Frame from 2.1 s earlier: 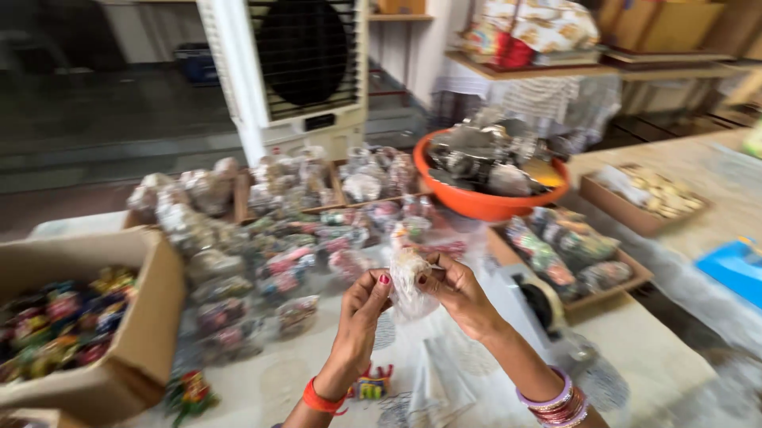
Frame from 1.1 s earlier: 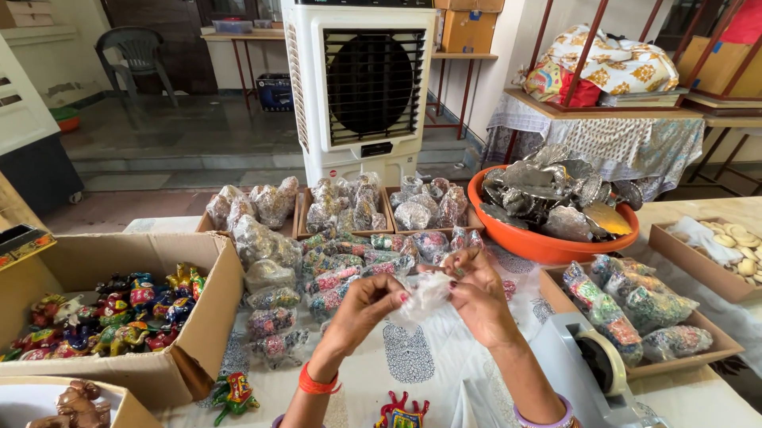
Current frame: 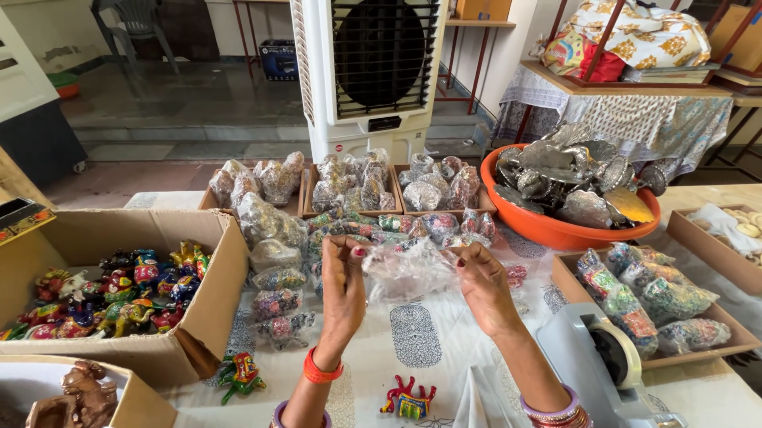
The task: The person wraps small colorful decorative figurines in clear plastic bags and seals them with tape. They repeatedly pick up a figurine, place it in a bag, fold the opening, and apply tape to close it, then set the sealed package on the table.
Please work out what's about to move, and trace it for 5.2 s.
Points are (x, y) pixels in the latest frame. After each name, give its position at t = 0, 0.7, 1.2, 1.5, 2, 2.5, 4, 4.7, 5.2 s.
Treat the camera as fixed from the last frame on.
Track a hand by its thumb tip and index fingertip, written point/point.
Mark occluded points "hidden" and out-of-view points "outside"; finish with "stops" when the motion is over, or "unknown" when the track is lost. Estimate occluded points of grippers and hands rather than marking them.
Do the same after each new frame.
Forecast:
clear bubble-wrap plastic bag: (407, 269) (417, 316) (413, 310) (417, 306) (423, 303) (419, 315) (430, 351) (430, 353) (429, 334)
left hand: (358, 249)/(358, 249) (411, 281)/(414, 270) (403, 277)/(405, 277) (411, 282)/(412, 283) (400, 273)/(400, 278) (439, 304)/(421, 273) (430, 317)/(434, 315) (438, 323)/(442, 322) (422, 291)/(428, 300)
right hand: (462, 267)/(466, 266) (433, 292)/(430, 284) (436, 296)/(434, 280) (435, 292)/(433, 278) (447, 277)/(446, 269) (442, 280)/(440, 269) outside (591, 397)/(558, 365) (437, 322)/(444, 287)

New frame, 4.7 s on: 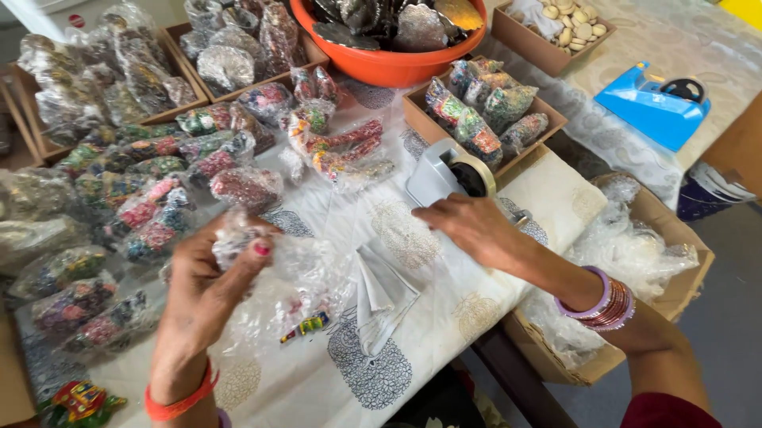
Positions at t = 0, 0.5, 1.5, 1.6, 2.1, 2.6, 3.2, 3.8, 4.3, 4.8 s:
clear bubble-wrap plastic bag: (276, 283) (261, 267) (171, 271) (173, 262) (186, 270) (175, 258) (187, 287) (206, 258) (211, 269) (212, 317)
left hand: (269, 246)/(277, 238) (224, 221)/(243, 223) (125, 218)/(140, 214) (126, 219)/(137, 211) (146, 218)/(150, 213) (81, 222)/(96, 225) (174, 232)/(110, 194) (153, 230)/(120, 209) (151, 241)/(126, 213) (220, 254)/(180, 204)
right hand: (452, 227)/(419, 212) (260, 253)/(253, 200) (175, 234)/(164, 213) (178, 232)/(171, 215) (178, 223)/(173, 215) (180, 197)/(179, 188) (188, 205)/(184, 193) (208, 198)/(196, 165) (210, 202)/(179, 174) (222, 198)/(192, 199)

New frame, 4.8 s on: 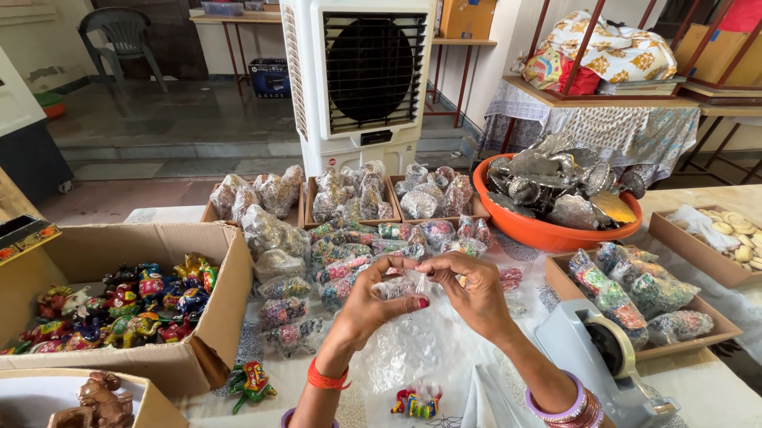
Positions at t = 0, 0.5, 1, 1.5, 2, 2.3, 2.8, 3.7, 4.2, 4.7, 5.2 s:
clear bubble-wrap plastic bag: (401, 339) (415, 371) (422, 362) (441, 367) (434, 361) (437, 339) (434, 327) (419, 328) (421, 326) (426, 315) (423, 309)
left hand: (424, 301)/(415, 266) (441, 339)/(438, 322) (430, 327)/(432, 312) (455, 340)/(456, 327) (460, 329)/(462, 322) (447, 308)/(448, 307) (425, 301)/(422, 264) (397, 262)/(397, 261) (413, 287)/(412, 271) (405, 270)/(404, 251) (407, 267)/(402, 260)
right hand: (435, 273)/(425, 266) (472, 240)/(468, 233) (568, 379)/(557, 370) outside/(584, 423) (584, 408)/(578, 368) (467, 359)/(469, 312) (449, 303)/(447, 292) (439, 287)/(433, 283) (442, 277)/(437, 276) (445, 271)/(439, 270) (425, 278)/(433, 263)

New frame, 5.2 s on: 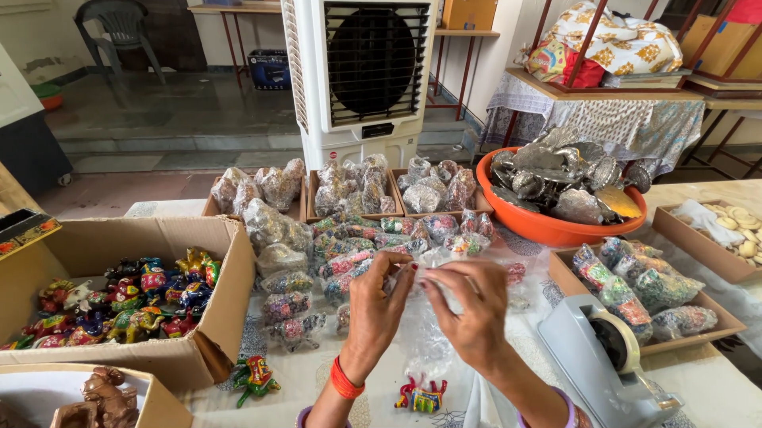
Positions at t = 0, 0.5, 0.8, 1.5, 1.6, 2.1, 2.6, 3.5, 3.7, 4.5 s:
clear bubble-wrap plastic bag: (426, 309) (424, 308) (422, 304) (418, 292) (418, 292) (414, 290) (409, 282) (419, 294) (419, 294) (382, 283)
left hand: (409, 267)/(405, 260) (411, 275)/(413, 264) (417, 277)/(412, 256) (415, 275)/(408, 249) (412, 276)/(405, 250) (409, 273)/(400, 249) (413, 275)/(407, 266) (419, 276)/(413, 269) (421, 277)/(414, 271) (380, 258)/(377, 256)
right hand: (428, 278)/(436, 264) (427, 270)/(434, 258) (429, 270)/(431, 258) (437, 267)/(433, 266) (431, 263)/(434, 263) (422, 270)/(423, 260) (431, 273)/(430, 265) (438, 265)/(434, 256) (439, 267)/(433, 258) (490, 256)/(487, 252)

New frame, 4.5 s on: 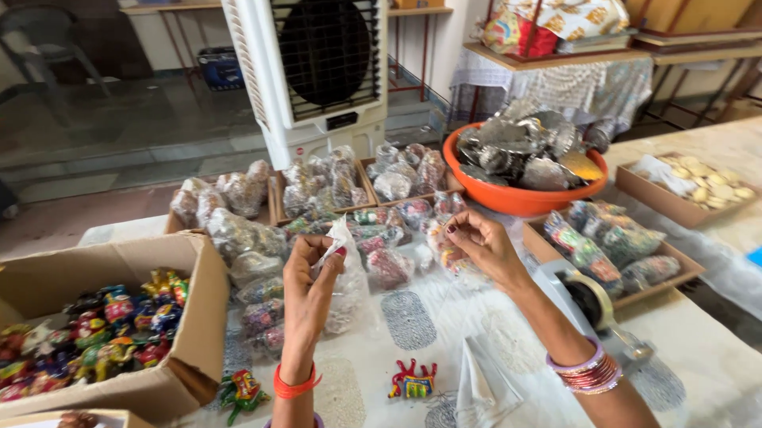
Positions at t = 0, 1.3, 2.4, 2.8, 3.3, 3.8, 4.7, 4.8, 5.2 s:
clear bubble-wrap plastic bag: (344, 279) (409, 310) (387, 302) (385, 296) (395, 295) (363, 296) (400, 328) (404, 329) (418, 324)
left hand: (339, 254)/(336, 252) (414, 287)/(415, 267) (359, 254)/(354, 256) (366, 257)/(359, 253) (371, 258)/(370, 255) (319, 253)/(326, 256) (380, 268)/(380, 276) stops
right hand: (453, 235)/(450, 232) (508, 325)/(504, 295) (381, 270)/(399, 243) (381, 259)/(383, 247) (394, 248)/(390, 242) (451, 216)/(446, 216) (567, 400)/(550, 387) (575, 404)/(552, 386) (567, 373)/(559, 359)

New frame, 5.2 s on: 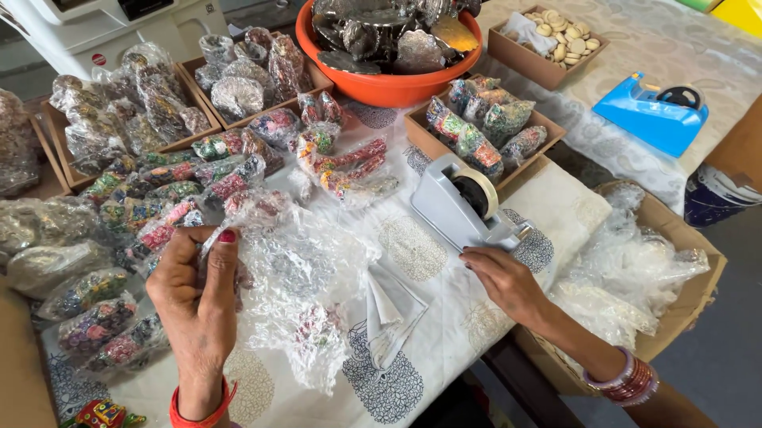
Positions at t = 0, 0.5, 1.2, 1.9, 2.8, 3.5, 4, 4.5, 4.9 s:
clear bubble-wrap plastic bag: (298, 291) (285, 303) (275, 310) (293, 300) (260, 271) (251, 258) (281, 341) (283, 328) (277, 334)
red painted camel figurine: (313, 325) (313, 325) (313, 325) (313, 325) (313, 325) (313, 325) (324, 335) (315, 302) (306, 305)
left hand: (226, 237)/(231, 246) (230, 235)/(237, 243) (253, 243)/(269, 248) (252, 259)/(255, 259) (180, 241)/(195, 246) (180, 242)/(188, 244) (238, 283)/(241, 283) (204, 301)/(213, 304) (232, 298)/(239, 300)
right hand: (471, 268)/(463, 257) (481, 284)/(464, 258) (313, 280)/(298, 241) (291, 231)/(281, 234) (300, 215)/(292, 207) (290, 234)/(287, 188) (345, 370)/(312, 328) (349, 308)/(330, 290) (343, 311)/(328, 304)

